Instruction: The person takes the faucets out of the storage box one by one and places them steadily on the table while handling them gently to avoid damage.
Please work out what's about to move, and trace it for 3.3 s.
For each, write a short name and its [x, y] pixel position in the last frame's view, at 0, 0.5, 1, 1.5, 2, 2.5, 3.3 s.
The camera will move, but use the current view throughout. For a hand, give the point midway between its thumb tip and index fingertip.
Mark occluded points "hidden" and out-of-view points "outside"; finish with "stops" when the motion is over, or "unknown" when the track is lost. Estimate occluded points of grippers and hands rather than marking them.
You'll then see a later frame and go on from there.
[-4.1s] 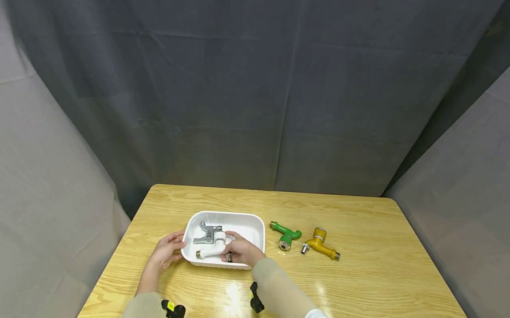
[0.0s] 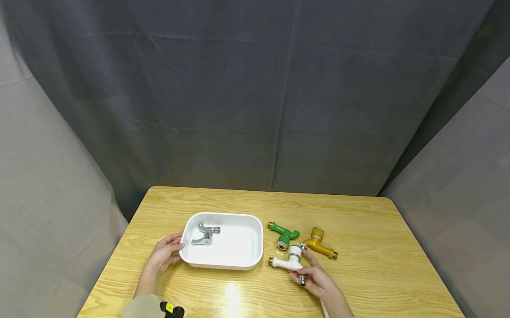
white faucet: [292, 264] [289, 264] [288, 266] [288, 266] [288, 266] [288, 266] [279, 266]
right hand: [306, 257] [304, 258] [301, 258] [302, 259] [302, 259] [303, 256] [277, 230]

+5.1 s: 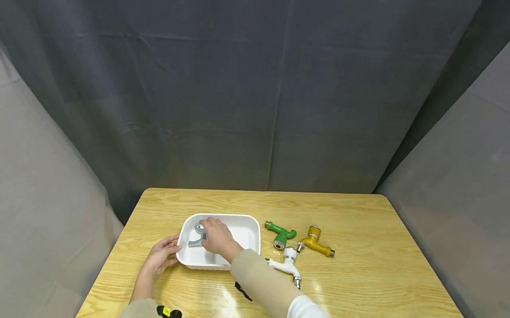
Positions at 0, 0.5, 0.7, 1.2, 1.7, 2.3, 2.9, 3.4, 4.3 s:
right hand: [211, 229] [207, 231] [205, 231] [207, 233] [206, 235] [207, 243] [208, 244] [211, 244] [213, 244]

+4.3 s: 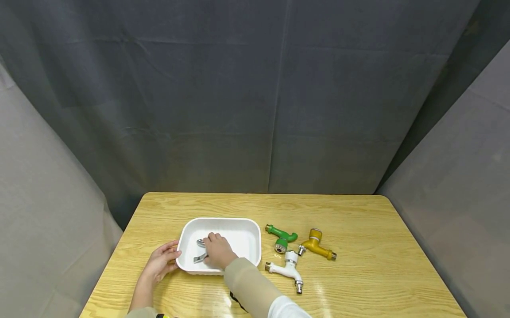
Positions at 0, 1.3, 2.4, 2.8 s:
chrome faucet: [205, 251] [210, 255] [214, 240] [228, 231]
right hand: [213, 248] [219, 253] [223, 237] [234, 230]

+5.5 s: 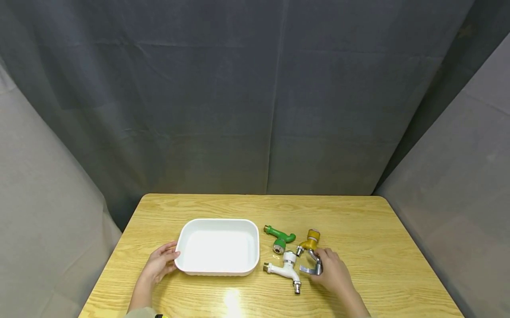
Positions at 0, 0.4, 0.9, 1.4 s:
right hand: [318, 261] [321, 268] [324, 271] [324, 271]

